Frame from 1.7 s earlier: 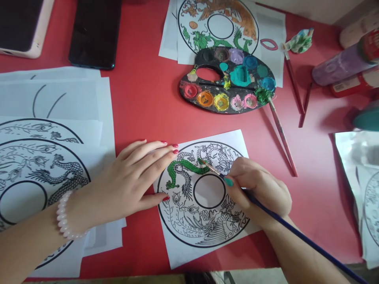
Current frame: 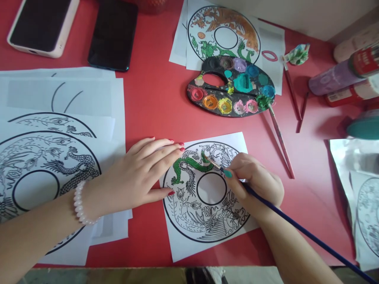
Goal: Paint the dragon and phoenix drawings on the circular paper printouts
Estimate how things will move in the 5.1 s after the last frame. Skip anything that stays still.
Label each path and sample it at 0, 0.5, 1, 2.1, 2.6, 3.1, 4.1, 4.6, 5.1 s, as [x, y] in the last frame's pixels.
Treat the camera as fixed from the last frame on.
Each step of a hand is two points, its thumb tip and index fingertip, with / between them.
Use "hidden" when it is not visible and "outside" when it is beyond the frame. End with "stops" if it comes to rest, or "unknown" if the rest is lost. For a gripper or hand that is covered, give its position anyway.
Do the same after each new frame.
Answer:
blue-handled paintbrush: [275, 209] [277, 210] [273, 208] [273, 211] [278, 212] [281, 213] [284, 212] stops
right hand: [225, 168]/[240, 186] [229, 169]/[242, 188] [227, 168]/[241, 186] [226, 170]/[242, 188] [233, 174]/[255, 196] [234, 171]/[256, 192] [237, 173]/[261, 196] [241, 174]/[265, 199] [242, 171]/[266, 197]

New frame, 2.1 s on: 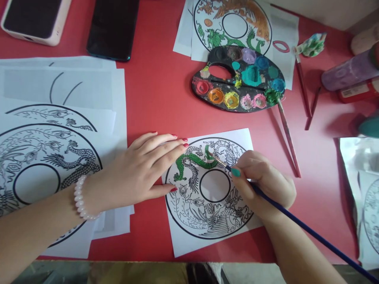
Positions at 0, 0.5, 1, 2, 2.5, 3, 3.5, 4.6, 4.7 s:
blue-handled paintbrush: [282, 211] [288, 212] [292, 213] [294, 212] [295, 212] [294, 209] [297, 212] [294, 205] [298, 208]
right hand: [232, 168]/[249, 187] [239, 171]/[263, 194] [240, 168]/[264, 191] [244, 170]/[270, 195] [247, 171]/[273, 198] [249, 169]/[274, 196] [247, 168]/[272, 196] [246, 166]/[272, 190] [247, 167]/[274, 193]

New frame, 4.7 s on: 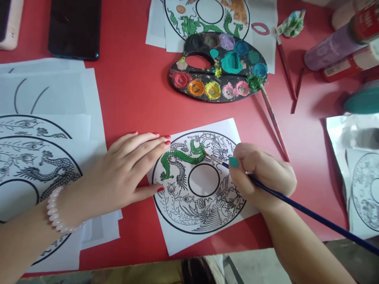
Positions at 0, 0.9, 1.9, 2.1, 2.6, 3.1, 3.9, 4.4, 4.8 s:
blue-handled paintbrush: [278, 195] [282, 197] [284, 198] [280, 199] [285, 197] [291, 196] [294, 198] [298, 200] [294, 196]
right hand: [230, 158]/[256, 182] [234, 161]/[261, 186] [238, 166]/[266, 189] [236, 166]/[265, 189] [242, 164]/[266, 188] [245, 164]/[272, 186] [247, 167]/[275, 188] [249, 166]/[277, 191] [247, 162]/[273, 187]

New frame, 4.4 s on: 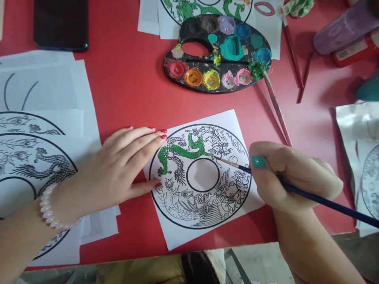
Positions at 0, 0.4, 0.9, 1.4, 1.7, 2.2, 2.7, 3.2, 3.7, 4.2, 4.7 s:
blue-handled paintbrush: [303, 194] [299, 190] [295, 192] [299, 193] [295, 190] [299, 190] [299, 193] [299, 188] [296, 193] [293, 193] [284, 195]
right hand: [250, 159]/[280, 185] [248, 155]/[276, 181] [247, 156]/[275, 182] [246, 157]/[278, 182] [245, 155]/[273, 180] [249, 154]/[277, 181] [248, 158]/[280, 183] [251, 154]/[273, 179] [247, 159]/[277, 183] [239, 160]/[270, 186] [237, 162]/[267, 187]

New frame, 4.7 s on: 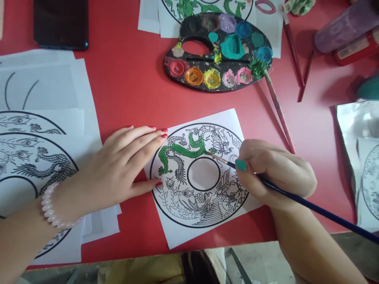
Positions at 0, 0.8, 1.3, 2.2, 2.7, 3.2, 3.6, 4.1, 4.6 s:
blue-handled paintbrush: [285, 193] [291, 194] [296, 192] [301, 189] [307, 185] [307, 184] [313, 182] [309, 188] [297, 183]
right hand: [238, 161]/[268, 186] [235, 152]/[256, 174] [239, 149]/[260, 170] [233, 144]/[253, 165] [234, 147]/[257, 164] [237, 142]/[258, 161] [241, 138]/[260, 157] [239, 139]/[259, 159] [238, 137]/[256, 157]

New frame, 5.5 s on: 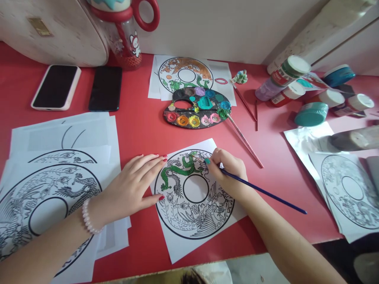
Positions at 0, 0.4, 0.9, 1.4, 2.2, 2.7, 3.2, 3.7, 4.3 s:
right hand: [210, 158]/[222, 170] [214, 158]/[225, 171] [210, 164]/[222, 175] [210, 159]/[219, 171] [211, 158]/[219, 170] [215, 158]/[226, 172] [219, 159]/[230, 172] stops

